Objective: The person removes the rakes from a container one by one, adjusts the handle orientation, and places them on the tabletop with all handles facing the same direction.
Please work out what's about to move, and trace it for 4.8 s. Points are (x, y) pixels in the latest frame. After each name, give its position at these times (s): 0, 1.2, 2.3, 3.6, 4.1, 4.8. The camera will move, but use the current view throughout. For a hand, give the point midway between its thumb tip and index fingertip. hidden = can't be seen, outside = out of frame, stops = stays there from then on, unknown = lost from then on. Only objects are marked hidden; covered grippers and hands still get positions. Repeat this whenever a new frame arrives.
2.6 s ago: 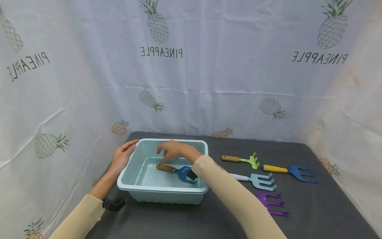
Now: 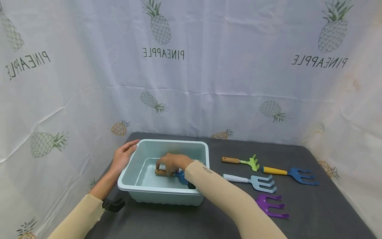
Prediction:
blue hand rake with wooden handle: (176, 175) (173, 170) (172, 163) (183, 149) (206, 147) (235, 152)
right hand: (161, 174) (157, 172) (155, 165) (164, 150) (186, 146) (215, 149)

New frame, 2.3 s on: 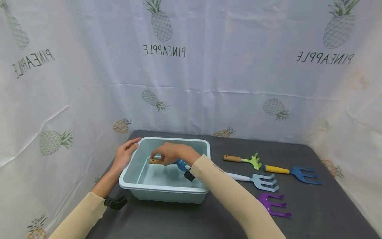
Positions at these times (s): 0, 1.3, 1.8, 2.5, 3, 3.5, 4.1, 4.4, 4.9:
blue hand rake with wooden handle: (174, 162) (184, 148) (208, 145) (237, 151) (258, 156) (283, 167) (301, 176) (311, 182) (308, 191)
right hand: (156, 164) (165, 148) (187, 145) (217, 148) (239, 153) (261, 161) (287, 172) (296, 178) (295, 187)

